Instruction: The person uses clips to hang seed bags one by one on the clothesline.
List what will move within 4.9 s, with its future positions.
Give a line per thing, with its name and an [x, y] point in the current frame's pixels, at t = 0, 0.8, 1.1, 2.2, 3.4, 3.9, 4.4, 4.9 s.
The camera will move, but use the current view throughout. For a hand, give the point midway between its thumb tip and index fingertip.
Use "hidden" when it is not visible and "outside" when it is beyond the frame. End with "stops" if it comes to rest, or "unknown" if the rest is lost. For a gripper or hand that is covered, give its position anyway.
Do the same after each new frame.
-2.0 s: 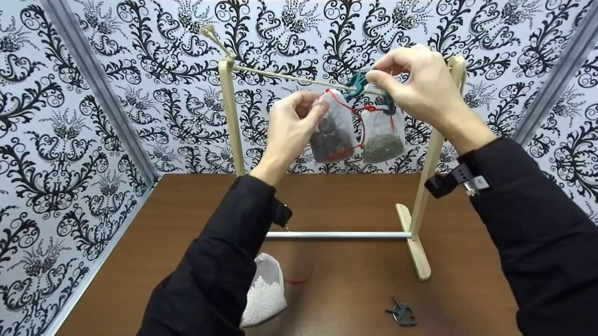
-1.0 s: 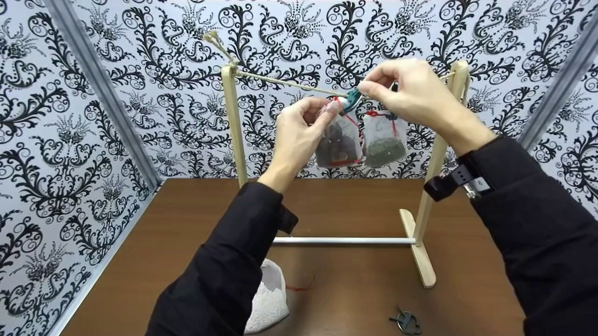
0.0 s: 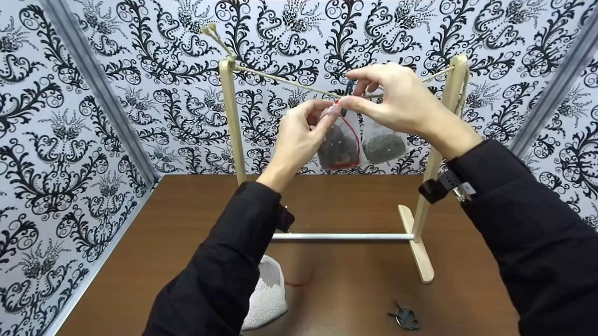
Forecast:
teal plastic clip: [404, 316] [404, 316] [404, 316] [403, 316] [393, 307] [389, 310] stops
left hand: [340, 111] [326, 123] [331, 176] [381, 259] [376, 316] [380, 320] stops
right hand: [347, 93] [385, 123] [407, 191] [408, 319] [391, 312] [390, 317] [395, 324] [389, 320]

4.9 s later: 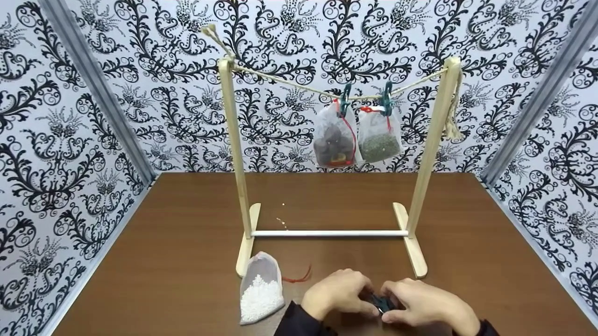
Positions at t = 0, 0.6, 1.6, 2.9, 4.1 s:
teal plastic clip: [381, 304] [381, 302] [380, 297] [286, 247] [254, 249]
left hand: [376, 311] [375, 303] [374, 296] [278, 249] [245, 252]
right hand: [384, 313] [386, 316] [379, 306] [337, 266] [286, 284]

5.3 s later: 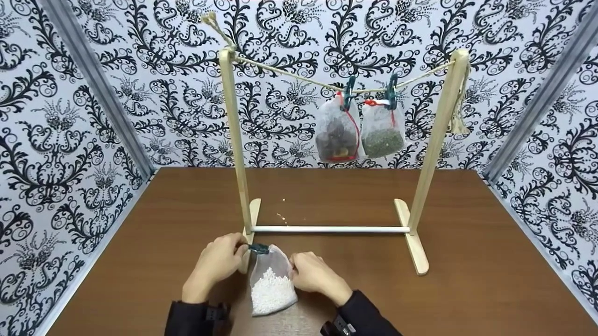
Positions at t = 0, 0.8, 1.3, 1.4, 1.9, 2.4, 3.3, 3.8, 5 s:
teal plastic clip: [258, 249] [260, 252] [263, 252] [262, 252] [255, 239] [246, 187] [262, 97] [261, 62] [259, 62]
mesh bag of white seeds: [273, 282] [275, 282] [275, 280] [274, 279] [284, 251] [282, 201] [274, 130] [277, 110] [276, 107]
left hand: [248, 251] [251, 254] [254, 254] [253, 255] [243, 238] [233, 189] [247, 95] [241, 57] [241, 52]
right hand: [297, 277] [294, 275] [293, 273] [294, 273] [297, 243] [295, 201] [290, 123] [292, 101] [295, 98]

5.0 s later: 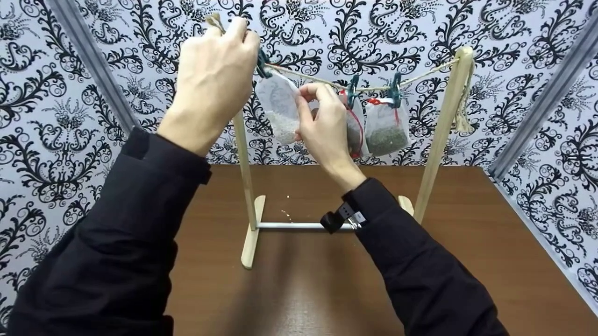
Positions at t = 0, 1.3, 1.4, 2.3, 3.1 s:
teal plastic clip: [263, 63] [272, 73] [272, 73] hidden [277, 82]
mesh bag of white seeds: [280, 107] [285, 112] [285, 112] [282, 119] [291, 124]
left hand: [245, 54] [261, 69] [263, 69] [268, 76] [285, 122]
right hand: [299, 98] [298, 93] [297, 93] [293, 106] [302, 127]

